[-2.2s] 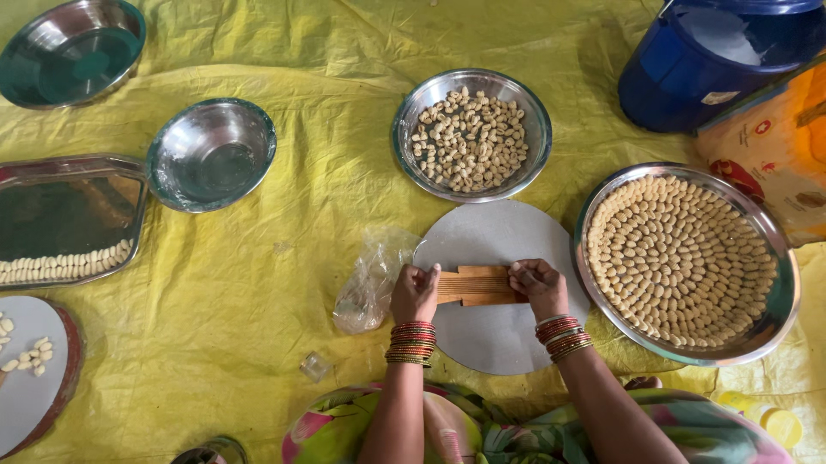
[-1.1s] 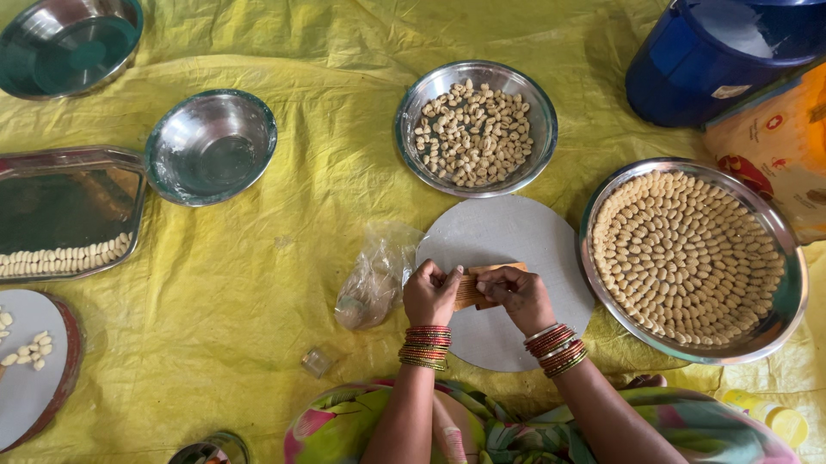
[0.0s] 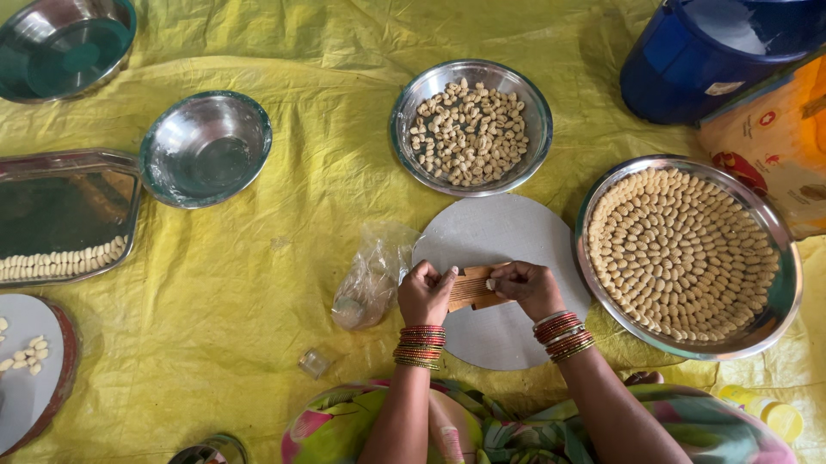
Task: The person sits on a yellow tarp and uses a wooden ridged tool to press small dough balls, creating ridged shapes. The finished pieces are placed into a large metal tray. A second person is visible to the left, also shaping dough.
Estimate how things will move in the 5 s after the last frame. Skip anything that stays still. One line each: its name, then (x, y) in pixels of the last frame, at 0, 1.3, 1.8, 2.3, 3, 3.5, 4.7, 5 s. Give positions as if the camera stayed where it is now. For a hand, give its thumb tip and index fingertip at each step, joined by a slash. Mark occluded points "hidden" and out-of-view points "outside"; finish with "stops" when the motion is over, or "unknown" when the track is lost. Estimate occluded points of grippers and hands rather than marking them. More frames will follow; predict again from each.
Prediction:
left hand: (455, 268)/(440, 287) (455, 267)/(440, 287) (447, 268)/(433, 284) (442, 283)/(428, 289) (459, 271)/(468, 266) (464, 267)/(477, 260) (471, 283)/(473, 282) (471, 283)/(472, 284)
right hand: (497, 283)/(493, 276) (517, 277)/(515, 275) (495, 286)/(505, 277) (496, 284)/(486, 284) (487, 284)/(485, 257) (476, 300)/(473, 280) (486, 297)/(486, 282) (489, 292)/(490, 278)

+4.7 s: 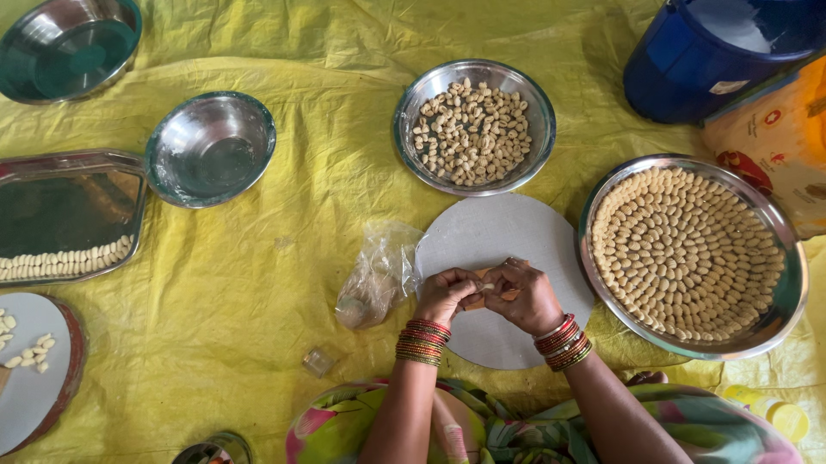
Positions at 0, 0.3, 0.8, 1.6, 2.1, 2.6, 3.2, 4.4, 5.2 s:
small dough piece: (487, 286) (489, 283) (510, 263) (516, 257) (511, 261) (524, 259) (528, 257) (529, 259) (516, 260)
left hand: (474, 282)/(476, 281) (474, 282)/(475, 283) (473, 281)/(469, 264) (480, 276)/(477, 282) (456, 284)/(466, 267) (450, 275)/(450, 276) (443, 308)/(431, 275) (466, 266)/(453, 265) (461, 269)/(460, 270)
right hand: (488, 296)/(488, 282) (491, 291)/(492, 277) (511, 266)/(508, 253) (516, 257)/(512, 255) (510, 261)/(508, 258) (525, 263)/(517, 249) (529, 254)/(521, 253) (532, 255)/(527, 253) (519, 264)/(517, 258)

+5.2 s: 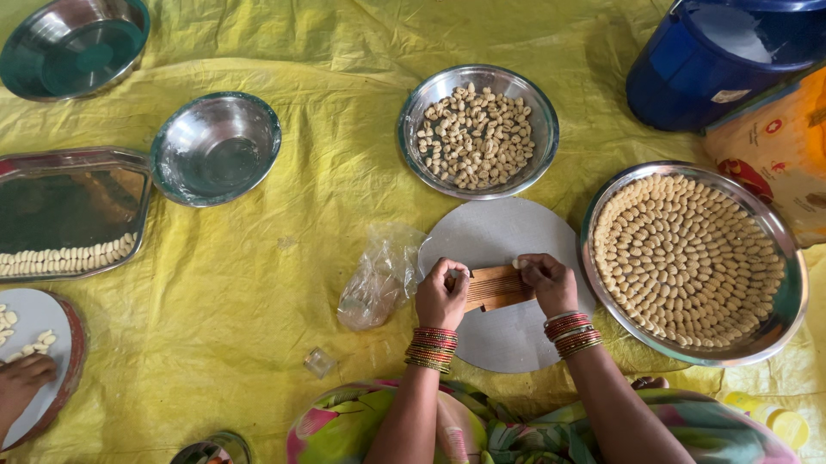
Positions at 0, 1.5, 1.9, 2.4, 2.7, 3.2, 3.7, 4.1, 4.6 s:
small dough piece: (519, 263) (519, 265) (493, 279) (483, 288) (486, 289) (493, 286) (498, 284) (504, 283) (508, 283)
right hand: (522, 266)/(520, 261) (519, 264)/(516, 262) (494, 283)/(490, 273) (487, 291)/(486, 285) (492, 292)/(489, 286) (500, 288)/(497, 280) (505, 286)/(503, 279) (510, 284)/(508, 279) (517, 281)/(515, 279)

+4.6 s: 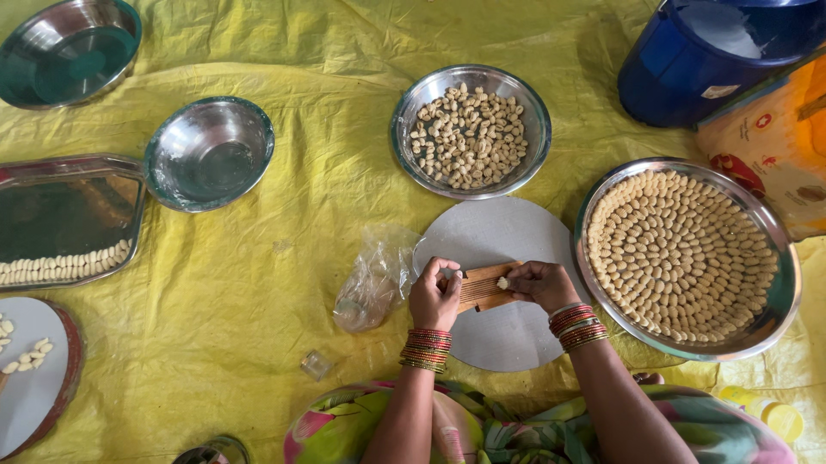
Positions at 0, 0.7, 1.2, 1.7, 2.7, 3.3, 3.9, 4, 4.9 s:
small dough piece: (503, 282) (506, 281) (499, 280) (499, 285) hidden hidden hidden hidden (484, 287)
left hand: (458, 273)/(454, 269) (454, 270)/(450, 269) (449, 268)/(447, 269) (448, 270)/(442, 274) (436, 289)/(423, 280) (463, 288)/(467, 258) (477, 289)/(477, 279) (474, 288)/(475, 278) (470, 288)/(456, 270)
right hand: (512, 280)/(510, 278) (517, 280)/(511, 277) (501, 280)/(506, 280) (499, 284)/(501, 275) (479, 331)/(474, 330) (475, 304)/(468, 279) (480, 298)/(477, 281) (480, 297)/(477, 283) (485, 292)/(485, 283)

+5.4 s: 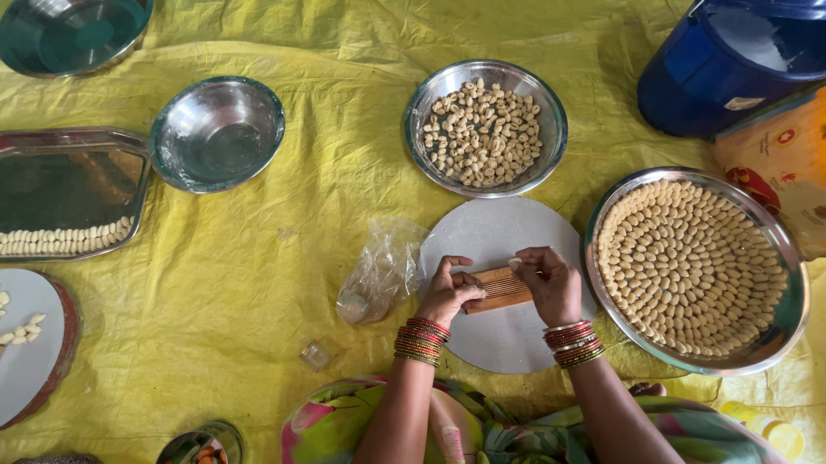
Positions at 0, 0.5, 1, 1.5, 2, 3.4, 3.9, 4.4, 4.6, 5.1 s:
ridged wooden shaping board: (497, 289) (497, 289) (497, 289) (497, 289) (491, 294) (488, 322) (489, 320) (498, 324) (494, 319) (487, 322)
small dough piece: (515, 263) (515, 262) (522, 262) (515, 269) (515, 270) (528, 287) (529, 288) (524, 284) (518, 281) (485, 296)
left hand: (479, 288)/(469, 266) (471, 274)/(475, 264) (478, 276)/(481, 282) (480, 284)/(476, 274) (453, 270)/(451, 262) (435, 308)/(438, 295) (438, 301)/(437, 302) (462, 292)/(458, 308) (454, 287)/(457, 309) (452, 287)/(457, 299)
right hand: (516, 268)/(519, 259) (520, 266)/(513, 260) (524, 260)/(516, 259) (517, 271)/(515, 265) (514, 271)/(514, 272) (519, 292)/(518, 280) (520, 292)/(519, 282) (525, 284)/(520, 276) (519, 283)/(516, 278) (488, 297)/(483, 291)

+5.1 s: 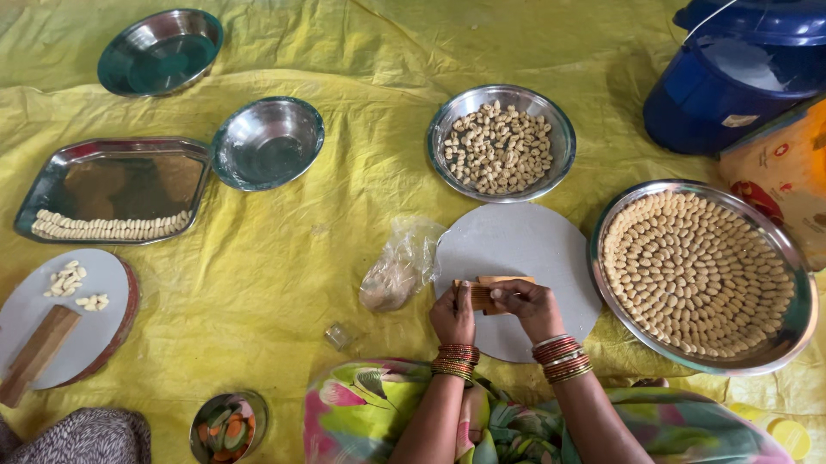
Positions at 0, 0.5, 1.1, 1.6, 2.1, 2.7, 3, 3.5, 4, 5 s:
left hand: (464, 282)/(469, 295) (465, 282)/(469, 302) (464, 283)/(467, 307) (463, 283)/(466, 306) (464, 284)/(468, 304) (460, 284)/(465, 299) (459, 290)/(456, 301) (463, 294)/(455, 304) (462, 296)/(429, 295) (450, 293)/(443, 288)
right hand: (498, 295)/(494, 290) (488, 299)/(487, 291) (496, 298)/(497, 292) (504, 297)/(504, 290) (513, 296)/(513, 291) (500, 297)/(508, 290) (501, 301)/(507, 288) (507, 304)/(511, 295) (534, 203)/(532, 194) (526, 290)/(520, 288)

